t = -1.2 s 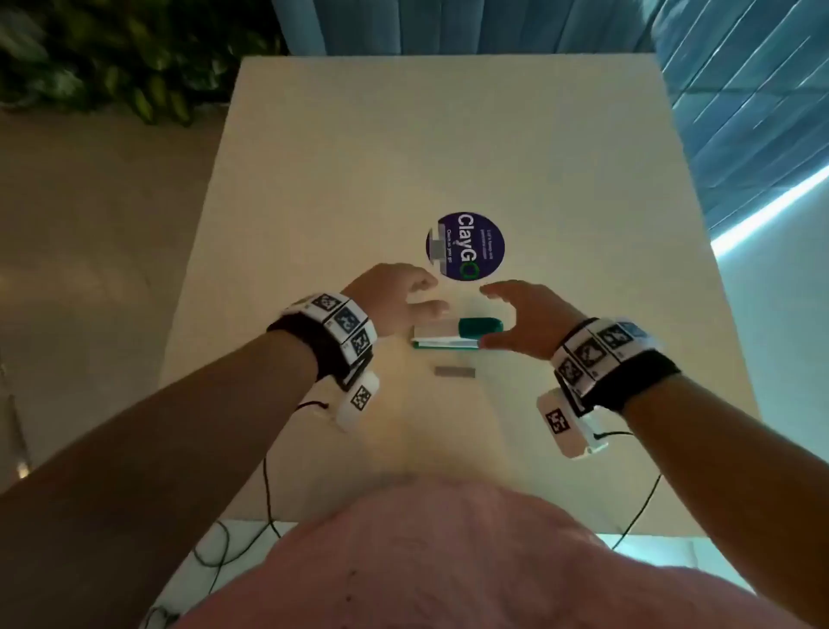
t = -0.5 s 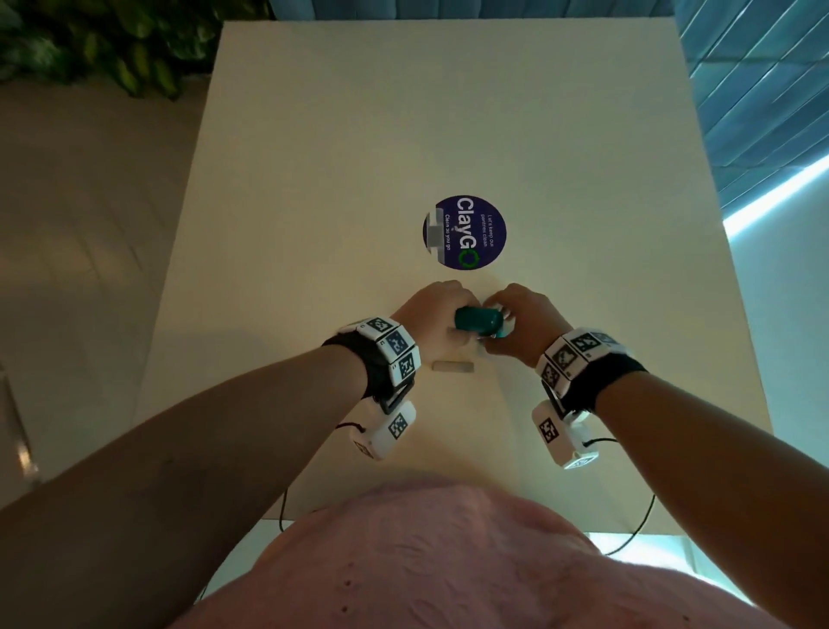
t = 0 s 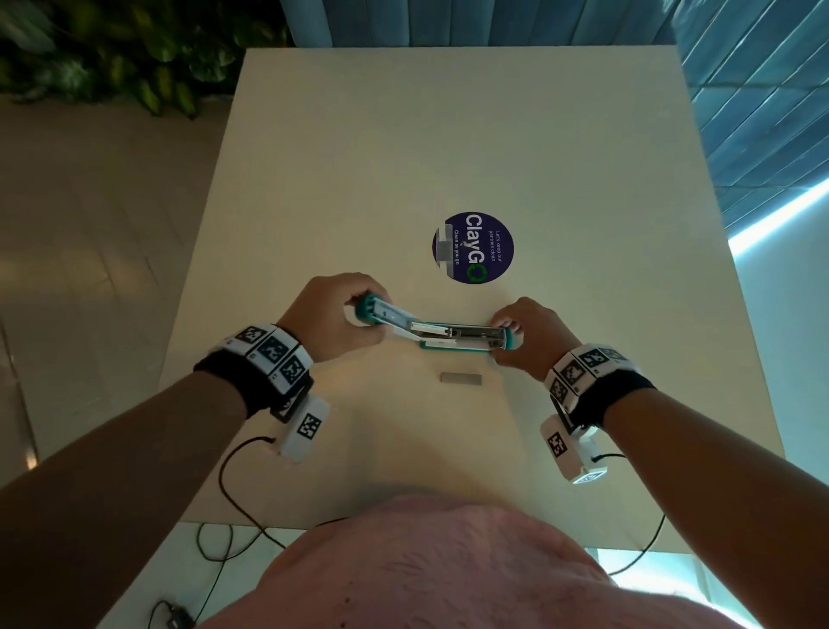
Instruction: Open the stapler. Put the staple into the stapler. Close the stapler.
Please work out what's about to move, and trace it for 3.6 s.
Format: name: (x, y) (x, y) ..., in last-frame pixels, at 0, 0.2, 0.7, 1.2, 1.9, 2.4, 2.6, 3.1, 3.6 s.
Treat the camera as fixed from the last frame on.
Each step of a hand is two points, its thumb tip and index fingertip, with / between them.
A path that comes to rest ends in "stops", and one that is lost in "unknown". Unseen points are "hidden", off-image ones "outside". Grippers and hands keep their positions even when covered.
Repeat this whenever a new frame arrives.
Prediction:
teal and white stapler: (447, 332) (439, 335) (435, 335) (428, 335) (428, 334) (435, 336) (435, 335) (478, 329) (489, 335)
strip of metal staples: (461, 379) (461, 379) (461, 379) (478, 345) hidden hidden hidden hidden hidden
left hand: (383, 332)/(387, 308) (363, 342)/(368, 327) (366, 345)/(370, 329) (369, 345)/(373, 331) (368, 346)/(372, 330) (360, 348)/(364, 323) (355, 343)/(359, 317) (475, 337)/(482, 305) (488, 347)/(496, 319)
right hand: (493, 355)/(492, 331) (494, 356)/(491, 332) (445, 395)/(442, 366) (461, 340)/(458, 338) (462, 335)/(455, 331) (490, 354)/(489, 325) stops

